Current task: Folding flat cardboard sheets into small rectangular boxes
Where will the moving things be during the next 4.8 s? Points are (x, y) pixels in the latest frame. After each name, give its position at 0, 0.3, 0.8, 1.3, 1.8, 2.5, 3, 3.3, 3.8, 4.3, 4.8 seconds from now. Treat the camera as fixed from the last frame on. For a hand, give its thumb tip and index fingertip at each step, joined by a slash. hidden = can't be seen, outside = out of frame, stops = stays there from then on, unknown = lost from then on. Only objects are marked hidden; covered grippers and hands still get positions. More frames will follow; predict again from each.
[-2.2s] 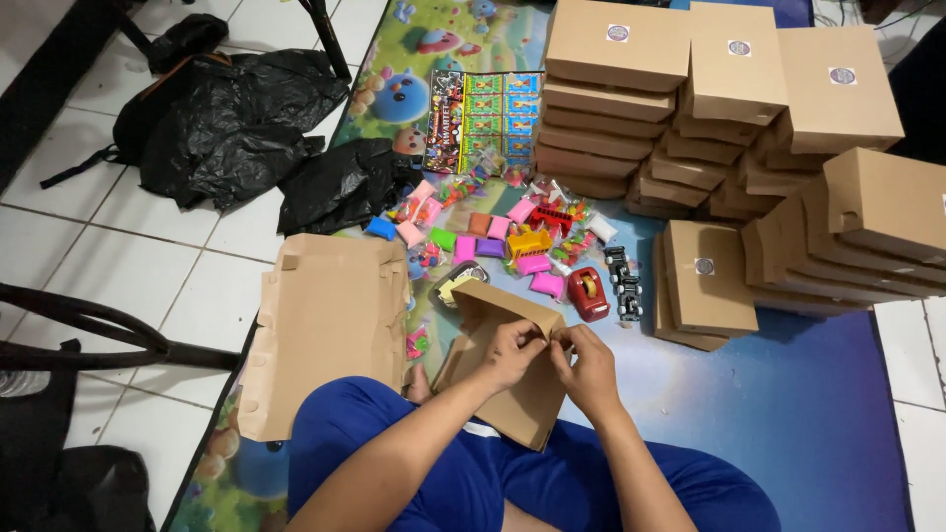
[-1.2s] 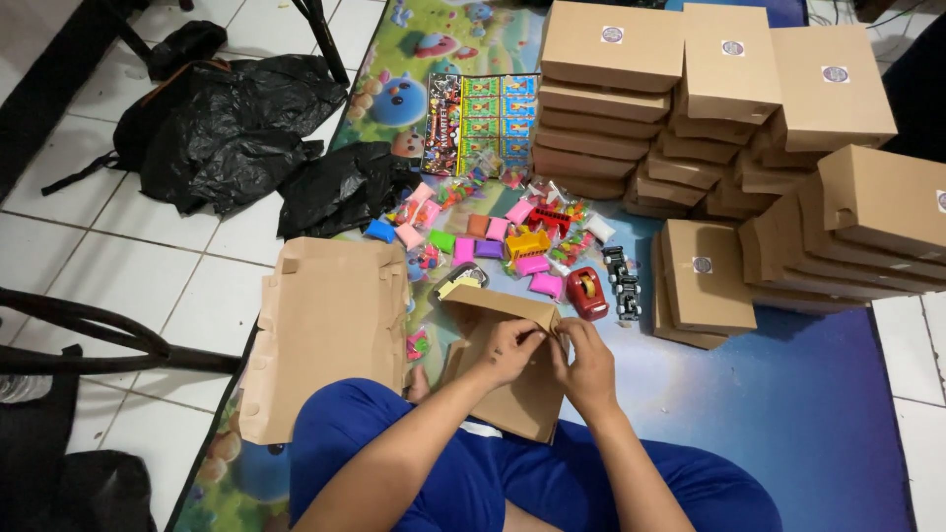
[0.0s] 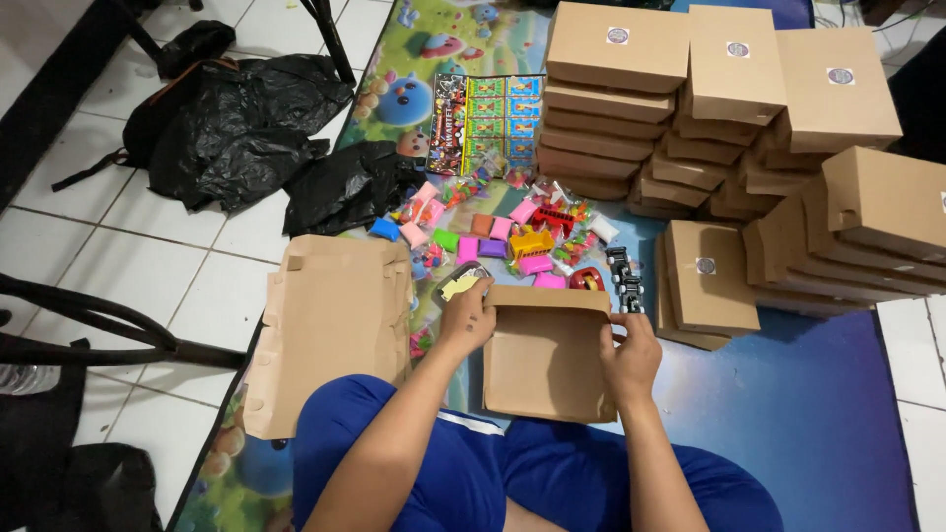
brown cardboard box with lid: (547, 352) (551, 355) (550, 353) (550, 345) (542, 349) (567, 314) (541, 317) (531, 319) (538, 302) (568, 292) (566, 282)
left hand: (486, 308)/(492, 280) (493, 307)/(497, 291) (493, 304)/(496, 286) (490, 300)/(504, 276) (494, 302)/(507, 278) (477, 260)/(510, 267) (527, 290)/(514, 293) (543, 290)/(514, 302) (530, 315)/(515, 252) (503, 287)/(503, 273) (517, 297)/(502, 285)
right hand: (609, 326)/(612, 321) (617, 326)/(621, 326) (620, 322)/(621, 321) (629, 322)/(636, 307) (627, 331)/(622, 299) (646, 341)/(645, 317) (582, 325)/(585, 305) (538, 357)/(565, 298) (544, 355)/(573, 287) (609, 319)/(622, 296) (564, 336)/(617, 295)

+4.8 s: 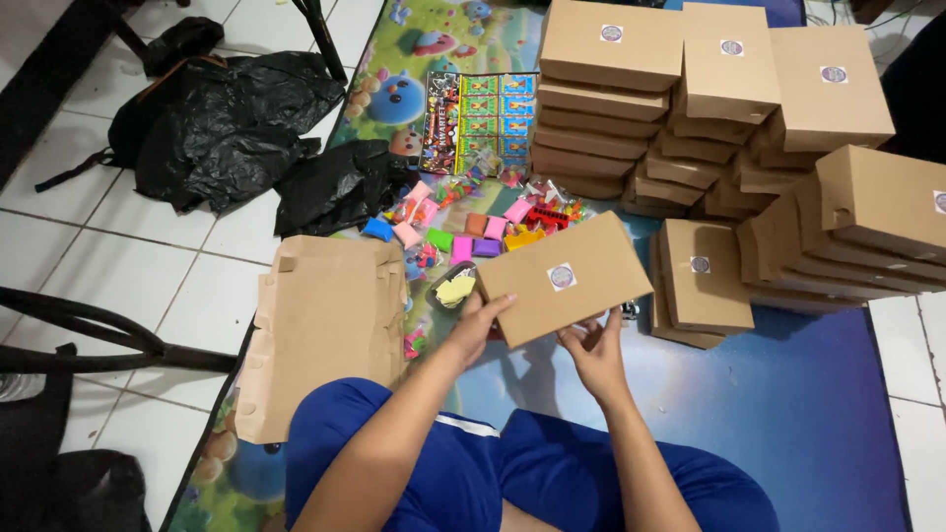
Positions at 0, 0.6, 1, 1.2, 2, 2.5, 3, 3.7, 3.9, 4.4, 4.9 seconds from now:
brown cardboard box with lid: (563, 281) (533, 292) (545, 299) (548, 304) (537, 323) (529, 318) (525, 357) (537, 355) (526, 338) (380, 207) (394, 200)
left hand: (514, 296)/(500, 283) (493, 275)/(473, 261) (501, 292)/(485, 275) (515, 308)/(493, 290) (488, 318)/(468, 295) (473, 353)/(466, 291) (487, 320)/(481, 299) (506, 309)/(481, 309) (491, 299)/(463, 295) (354, 231)/(341, 255) (361, 227)/(349, 250)
right hand: (561, 334)/(614, 294) (572, 340)/(591, 294) (590, 343)/(605, 304) (588, 347)/(605, 311) (566, 363)/(602, 320) (573, 362)/(577, 327) (588, 344)/(596, 328) (625, 322)/(618, 315) (618, 314)/(603, 303) (536, 364)/(543, 343) (537, 320)/(543, 287)

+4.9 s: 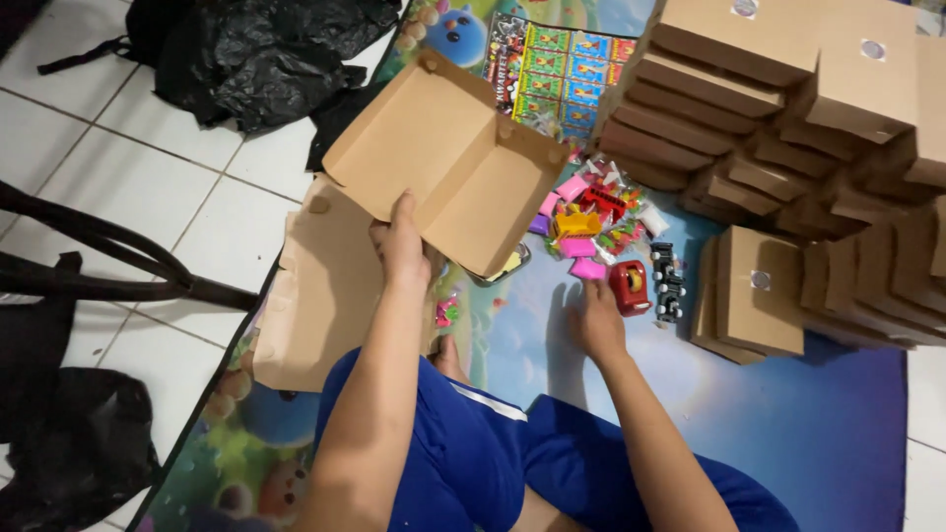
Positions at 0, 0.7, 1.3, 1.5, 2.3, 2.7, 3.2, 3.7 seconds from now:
brown cardboard box with lid: (449, 163) (550, 260) (546, 333) (547, 338) (547, 341) (539, 344) (540, 338) (542, 336)
bright pink clay packet: (588, 269) (617, 288) (640, 302) (635, 302) hidden hidden (627, 323) (630, 324)
left hand: (411, 189)/(389, 210) (513, 248)/(483, 238) (514, 314)/(492, 302) (523, 304)/(485, 266) (506, 288)/(495, 282) (504, 276)/(498, 275) stops
right hand: (574, 312)/(586, 279) (600, 307)/(607, 310) (628, 313)/(638, 309) (622, 310)/(636, 309) (602, 307)/(609, 283) (610, 304)/(605, 292) (611, 301)/(606, 289) (615, 312)/(611, 290)

